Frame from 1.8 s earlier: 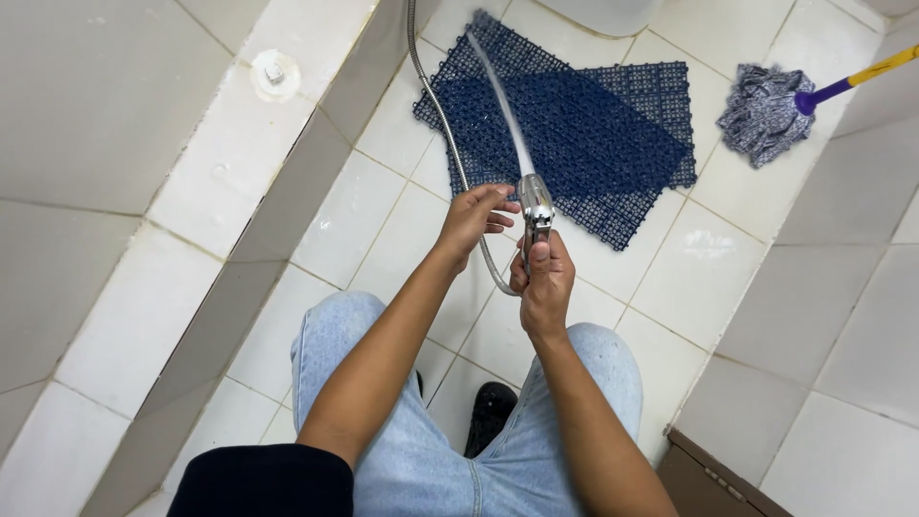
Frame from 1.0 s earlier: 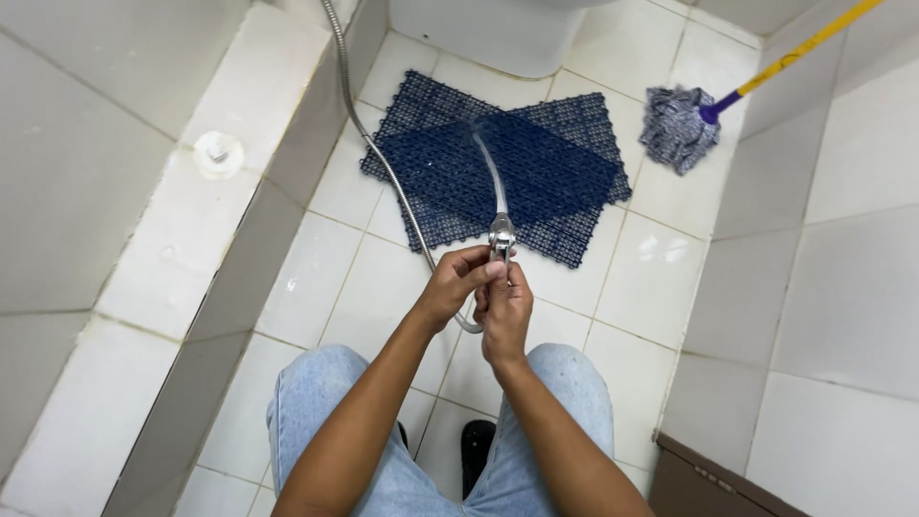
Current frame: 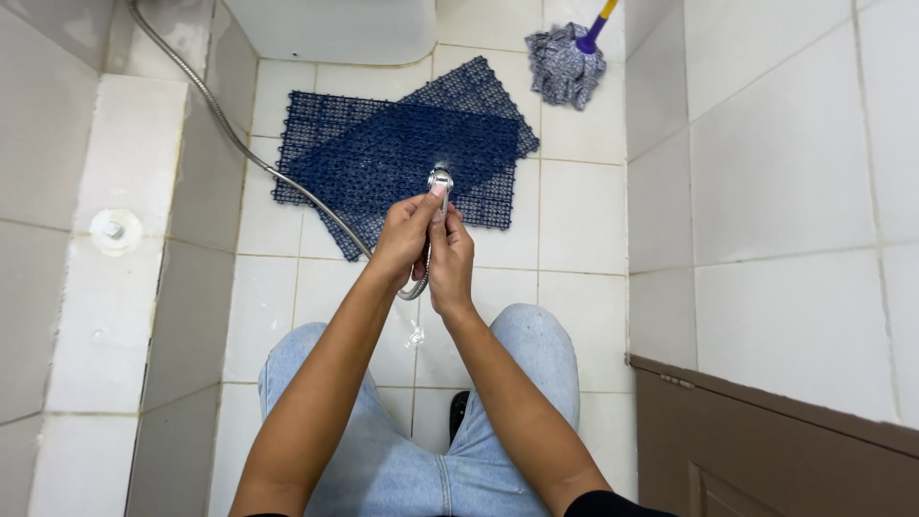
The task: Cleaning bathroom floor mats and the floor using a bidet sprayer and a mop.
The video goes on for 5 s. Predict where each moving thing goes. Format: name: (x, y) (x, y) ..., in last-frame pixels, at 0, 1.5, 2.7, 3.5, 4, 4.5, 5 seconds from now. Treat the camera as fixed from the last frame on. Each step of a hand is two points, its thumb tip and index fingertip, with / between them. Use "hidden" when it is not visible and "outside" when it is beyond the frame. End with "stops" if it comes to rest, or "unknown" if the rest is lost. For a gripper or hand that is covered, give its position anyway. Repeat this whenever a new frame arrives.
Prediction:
chrome bidet sprayer: (438, 198) (211, 193) (321, 175) (409, 165) (425, 165) (433, 169) (423, 179)
left hand: (438, 186)/(453, 218) (188, 178)/(230, 199) (307, 156)/(338, 189) (402, 146)/(422, 183) (416, 147)/(436, 184) (425, 149)/(445, 187) (421, 157)/(432, 197)
right hand: (438, 212)/(419, 211) (309, 315)/(307, 297) (332, 315)/(341, 299) (354, 305)/(356, 303) (344, 295)/(358, 309) (340, 293)/(359, 307) (343, 302)/(353, 301)

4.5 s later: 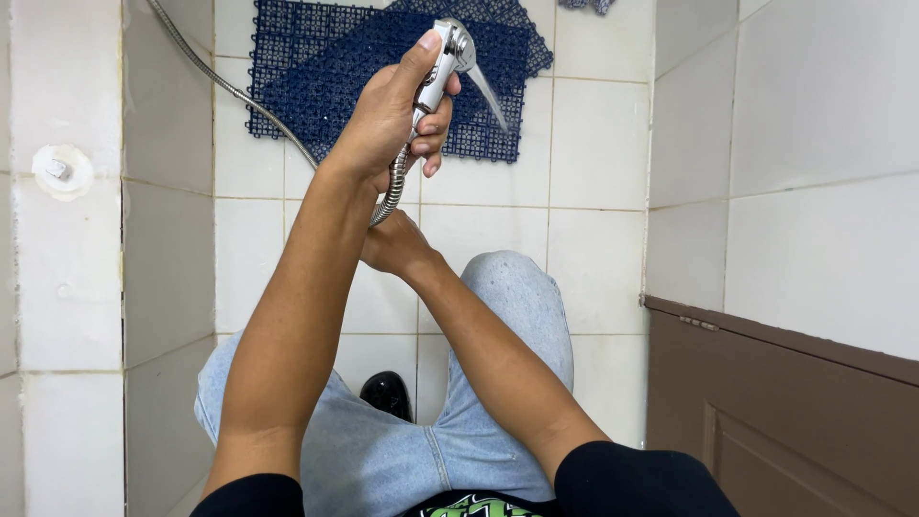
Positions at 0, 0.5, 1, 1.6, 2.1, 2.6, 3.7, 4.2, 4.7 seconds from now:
chrome bidet sprayer: (439, 69) (428, 84) (307, 64) (259, 11) hidden hidden hidden hidden outside
blue plastic grid mat: (388, 79) (388, 79) (395, 83) (405, 52) outside hidden outside outside hidden
left hand: (429, 37)/(455, 95) (425, 51)/(439, 110) (288, 41)/(337, 97) outside/(300, 50) unknown
right hand: (336, 233)/(359, 249) (341, 243)/(352, 243) (489, 148)/(515, 135) (470, 49)/(490, 15) outside unknown

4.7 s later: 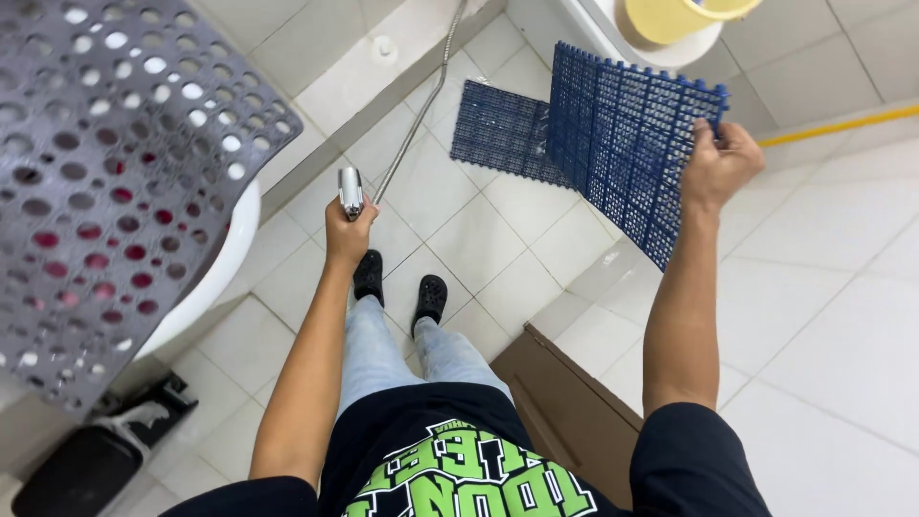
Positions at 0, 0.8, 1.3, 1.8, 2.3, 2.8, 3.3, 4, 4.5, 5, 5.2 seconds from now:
chrome bidet sprayer: (350, 194) (345, 247) (359, 230) (349, 243) (363, 243) (395, 199) (514, 206) (558, 199) (582, 190) (595, 201) (599, 202)
blue plastic grid mat: (629, 141) (533, 81) (329, 24) outside (119, 163) stops
left hand: (376, 206)/(371, 209) (363, 252)/(356, 260) (378, 237)/(370, 245) (370, 243)/(364, 254) (383, 244)/(377, 254) (419, 199)/(413, 192) (538, 215)/(519, 230) (487, 203)/(475, 206) (479, 195)/(472, 199) (495, 197)/(490, 202) (504, 198)/(500, 202)
right hand: (701, 121)/(705, 137) (672, 42)/(661, 35) unknown

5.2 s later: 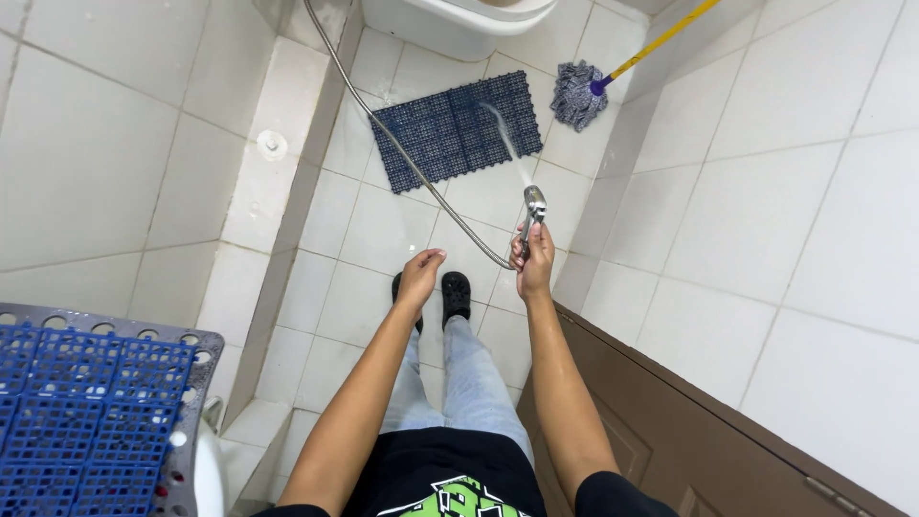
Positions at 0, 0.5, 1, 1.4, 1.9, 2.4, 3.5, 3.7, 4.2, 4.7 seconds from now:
chrome bidet sprayer: (533, 215) (581, 200) (596, 225) (598, 236) (605, 200) (599, 183) (588, 203) (585, 204) (580, 198) (577, 194)
left hand: (443, 254)/(444, 253) (454, 258)/(455, 259) (466, 262)/(465, 262) (466, 269)/(464, 268) (463, 268)/(462, 267) (474, 253)/(474, 252) (472, 252)/(472, 251) (470, 250)/(470, 250) (457, 253)/(459, 253) (447, 255)/(448, 255)
right hand: (544, 222)/(525, 227) (589, 209)/(567, 214) (604, 232)/(582, 237) (605, 241)/(585, 246) (614, 209)/(592, 214) (607, 192)/(585, 199) (597, 208)/(577, 215) (594, 208)/(573, 216) (589, 202)/(569, 211) (585, 202)/(565, 210)

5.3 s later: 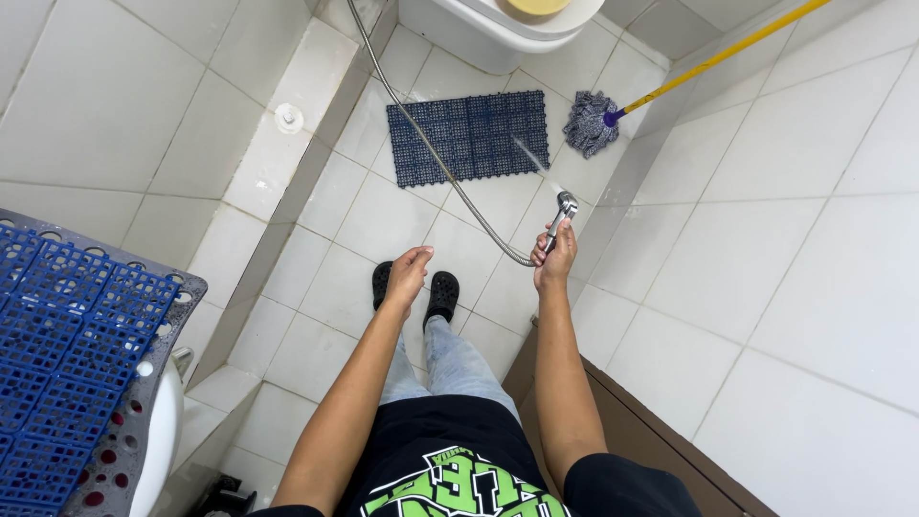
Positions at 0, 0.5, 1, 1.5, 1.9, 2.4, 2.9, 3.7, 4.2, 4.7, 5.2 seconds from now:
chrome bidet sprayer: (563, 215) (556, 180) (544, 156) (525, 186) (507, 150) (476, 146) (438, 154) (492, 194) (550, 207) (551, 129) (596, 76)
blue plastic grid mat: (468, 138) (468, 138) (468, 138) (468, 138) (468, 138) (468, 138) (468, 138) (468, 138) (469, 142) (488, 131) (469, 105)
left hand: (431, 251)/(434, 252) (427, 251)/(429, 252) (424, 248)/(428, 250) (422, 246)/(426, 247) (424, 240)/(429, 240) (410, 243)/(416, 244) (391, 246)/(398, 246) (416, 222)/(416, 225) (410, 180)/(390, 185) (455, 153)/(454, 155) (502, 147)/(499, 133)
right hand: (570, 219)/(551, 226) (563, 185)/(544, 196) (550, 159)/(533, 170) (532, 186)/(517, 199) (515, 153)/(499, 168) (481, 148)/(468, 163) (444, 152)/(434, 170) (501, 202)/(484, 204) (571, 220)/(543, 202) (570, 130)/(571, 144) (632, 81)/(598, 98)

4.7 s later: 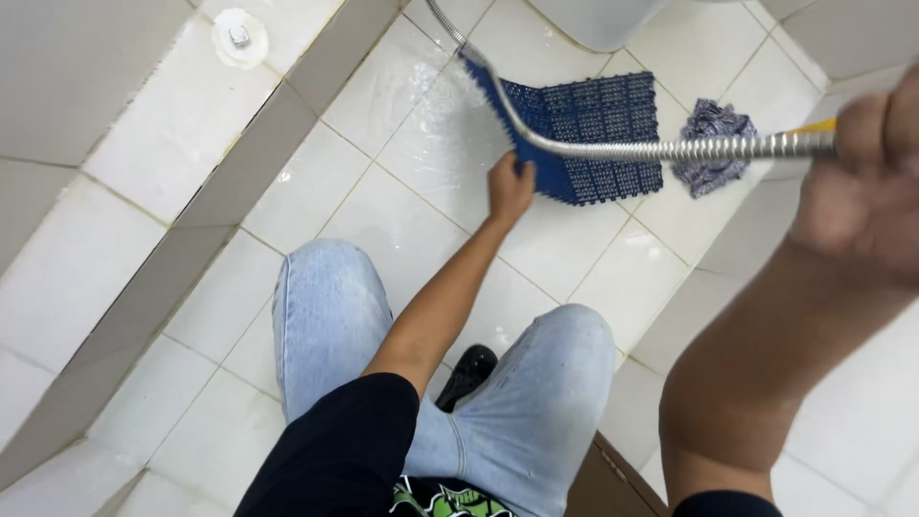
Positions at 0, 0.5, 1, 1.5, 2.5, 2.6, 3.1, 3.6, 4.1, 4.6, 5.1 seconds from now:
chrome bidet sprayer: (879, 141) outside outside (677, 158) (702, 206) (737, 243) (788, 398) (780, 466) (777, 497) outside outside
blue plastic grid mat: (567, 136) (570, 84) (477, 183) stops
left hand: (528, 162)/(524, 164) (716, 166)/(712, 132) (509, 388)/(487, 341) (407, 396)/(381, 362) (290, 487)/(287, 412) outside/(299, 461) outside outside outside/(404, 451) (359, 512)/(333, 428) (351, 501)/(317, 426)

